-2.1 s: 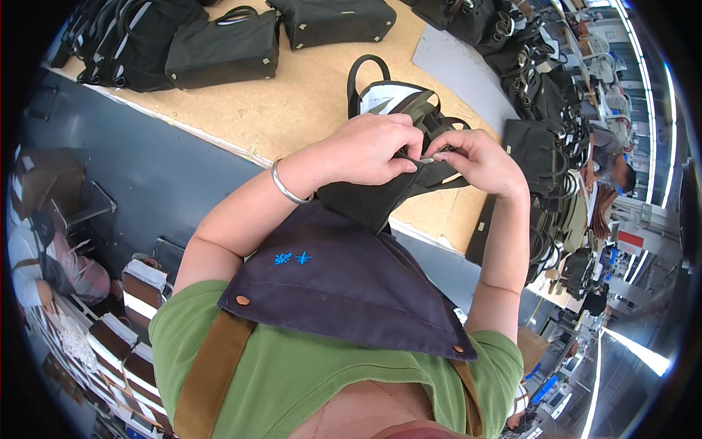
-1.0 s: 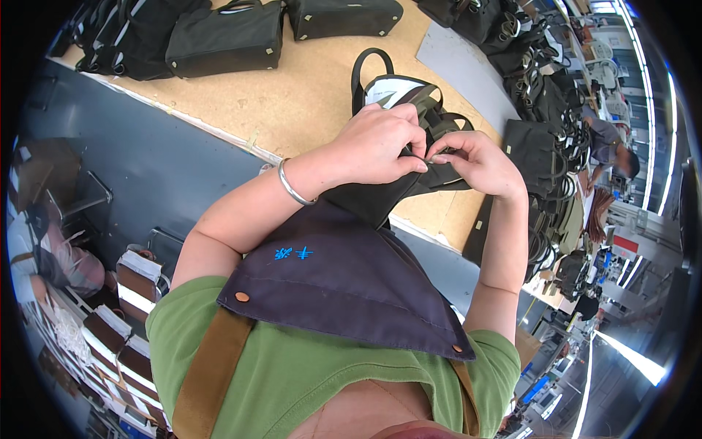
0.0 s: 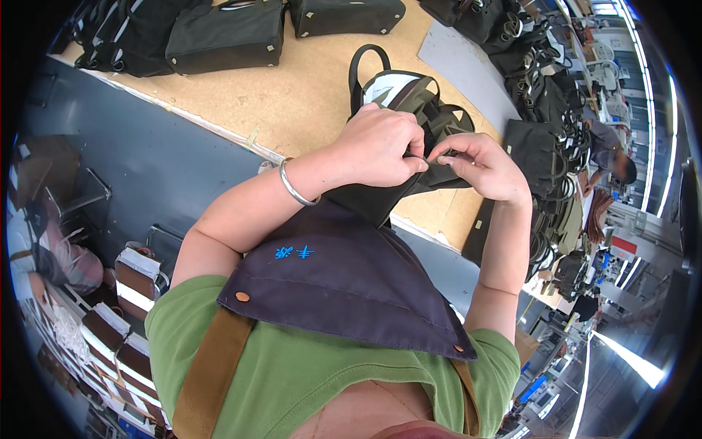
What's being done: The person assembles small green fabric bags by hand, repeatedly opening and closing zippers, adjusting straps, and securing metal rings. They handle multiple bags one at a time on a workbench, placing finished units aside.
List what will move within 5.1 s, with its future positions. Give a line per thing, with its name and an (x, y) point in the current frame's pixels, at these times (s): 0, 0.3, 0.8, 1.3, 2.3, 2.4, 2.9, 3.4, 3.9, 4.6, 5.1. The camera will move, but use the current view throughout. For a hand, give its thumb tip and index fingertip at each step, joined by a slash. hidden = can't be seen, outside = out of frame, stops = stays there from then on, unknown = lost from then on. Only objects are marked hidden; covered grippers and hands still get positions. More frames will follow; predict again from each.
dark green fabric handbag: (397, 149) (396, 149) (400, 149) (396, 148) (405, 134) (407, 133) (411, 137) (410, 145) (408, 146) (401, 147) (401, 149)
left hand: (418, 166)/(407, 158) (419, 165)/(407, 156) (420, 169)/(414, 153) (417, 170)/(417, 157) (422, 147)/(414, 143) (423, 144)/(414, 141) (428, 144)/(418, 142) (425, 141)/(416, 140) (427, 144)/(415, 143) (427, 160)/(425, 140) (430, 174)/(424, 160)
right hand: (442, 163)/(430, 160) (438, 170)/(430, 161) (438, 174)/(432, 167) (436, 166)/(434, 151) (440, 137)/(436, 133) (442, 140)/(436, 134) (446, 140)/(439, 135) (443, 142)/(438, 137) (445, 142)/(441, 137) (443, 145)/(445, 142) (447, 152)/(446, 149)

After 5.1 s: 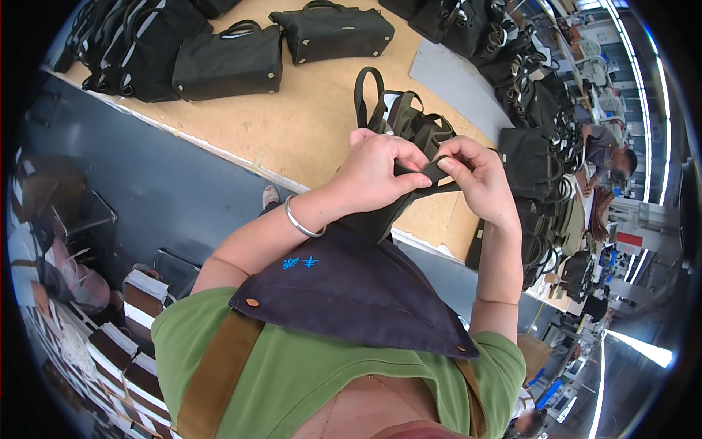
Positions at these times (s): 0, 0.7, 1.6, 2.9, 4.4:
dark green fabric handbag: (397, 165) (396, 167) (394, 162) (394, 134) (391, 136)
left hand: (425, 186)/(419, 173) (419, 192)/(420, 180) (406, 170)/(400, 165) (373, 175)/(385, 169) (373, 165)/(401, 144)
right hand: (439, 164)/(439, 161) (435, 172)/(434, 168) (424, 153)/(419, 147) (433, 182)/(432, 176) (403, 164)/(402, 166)

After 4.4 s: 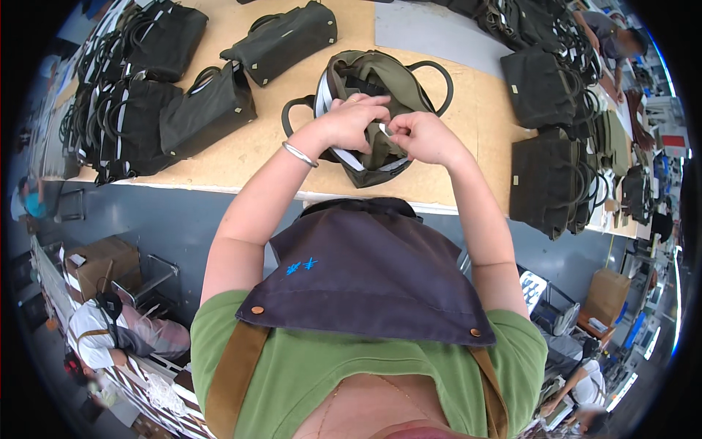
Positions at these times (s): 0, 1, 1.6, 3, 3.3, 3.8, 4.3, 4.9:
dark green fabric handbag: (371, 115) (372, 114) (379, 156) (374, 153) (374, 151) (373, 152) (374, 152) (381, 153)
left hand: (364, 151)/(385, 119) (346, 158)/(352, 158) (372, 142)/(367, 128) (372, 138)/(365, 125) (374, 133)/(364, 127) (377, 131)/(366, 124) (378, 132)/(365, 125) (370, 130)/(370, 123)
right hand: (393, 139)/(394, 140) (376, 156)/(375, 153) (398, 144)/(392, 140) (383, 155)/(396, 160) (393, 137)/(403, 150) (392, 137)/(408, 146) (392, 138)/(410, 147) (386, 145)/(391, 146)

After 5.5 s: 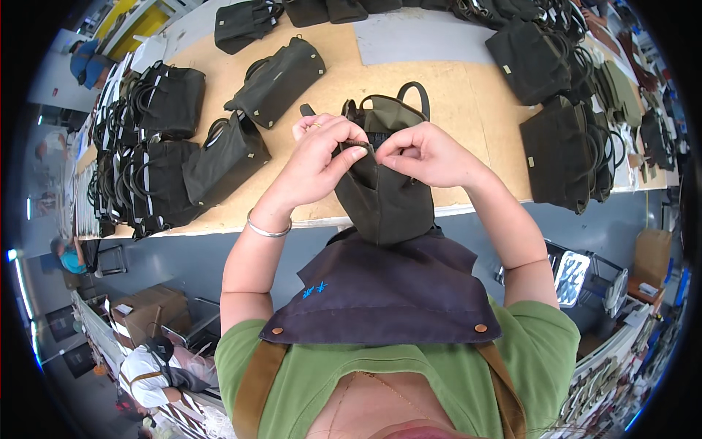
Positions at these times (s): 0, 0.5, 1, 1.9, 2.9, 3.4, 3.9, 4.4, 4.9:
left hand: (359, 154)/(359, 148) (360, 156)/(363, 154) (363, 156)/(367, 151) (370, 159)/(371, 156) (378, 166)/(379, 165) (346, 158)/(349, 150) (362, 179)/(372, 176) (362, 186)/(372, 179) (362, 192)/(382, 177)
right hand: (384, 164)/(377, 164) (381, 168)/(375, 167) (385, 171)/(383, 169) (387, 174)/(383, 173) (410, 180)/(401, 153) (407, 176)/(398, 159) (400, 165)/(397, 161) (391, 162)/(393, 164) (391, 165)/(390, 166)

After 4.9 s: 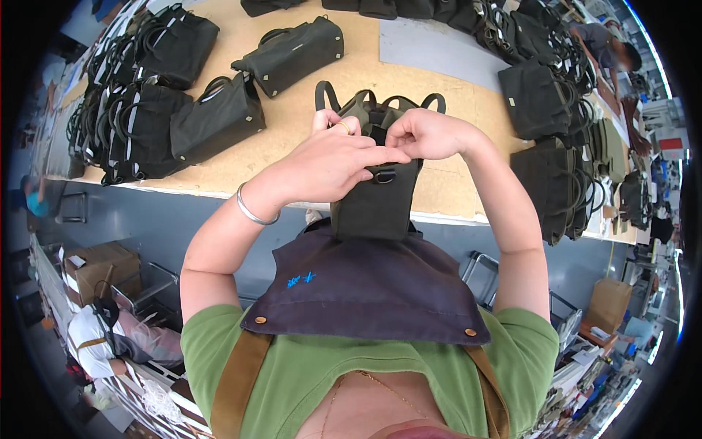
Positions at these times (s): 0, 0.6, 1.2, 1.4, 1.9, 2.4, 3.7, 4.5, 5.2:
dark green fabric handbag: (377, 169) (380, 166) (378, 168) (377, 167) (378, 167) (381, 133) (507, 102) (513, 93) (513, 93)
dark green fabric handbag: (293, 56) (293, 56) (293, 56) (293, 56) (293, 56) (293, 56) (293, 56) (362, 77) (399, 107)
left hand: (365, 178)/(388, 167) (363, 164)/(360, 156) (364, 164)/(360, 161) (362, 161)/(360, 161) (363, 172)/(364, 166) (365, 193)/(357, 183) (354, 184)/(355, 180) (333, 101)/(343, 93) (334, 90)/(341, 84)
right hand: (396, 159)/(394, 160) (410, 163)/(401, 161) (406, 169)/(398, 165) (404, 169)/(396, 164) (393, 169)/(390, 167) (391, 189)/(394, 184) (533, 101)/(535, 107) (442, 96)/(424, 94) (475, 107)/(471, 85)

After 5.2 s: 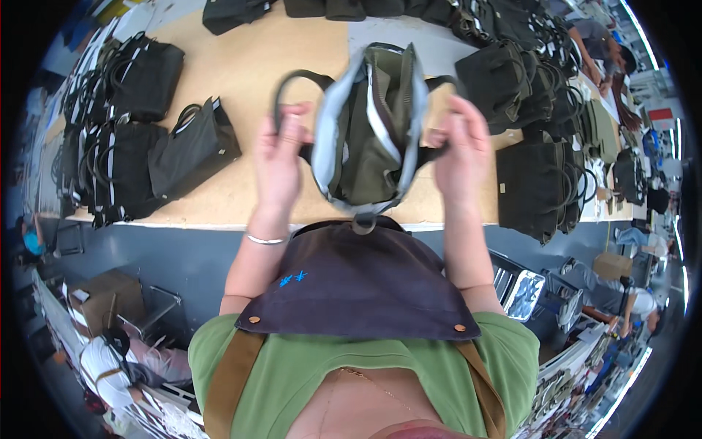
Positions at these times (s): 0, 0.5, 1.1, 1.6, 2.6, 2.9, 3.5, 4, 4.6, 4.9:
dark green fabric handbag: (367, 132) (355, 139) (345, 142) (340, 143) (342, 141) (339, 143) (338, 141) (345, 166) (337, 167) (335, 169)
left hand: (296, 121)/(304, 112) (327, 131)/(331, 118) (325, 141)/(321, 139) (325, 157)/(333, 151) (325, 129)/(312, 125) (303, 157)/(314, 153) (372, 202)/(370, 192) (361, 174)/(360, 164) (356, 172)/(348, 164) (359, 171)/(348, 162)
right hand: (451, 123)/(445, 99) (429, 148)/(430, 131) (377, 160)/(360, 142) (354, 145)/(357, 144) (366, 144)/(370, 150) (377, 142)/(376, 149) (363, 144)/(369, 148) (377, 152)/(368, 148) (378, 146)/(365, 148) (385, 141)/(363, 149)

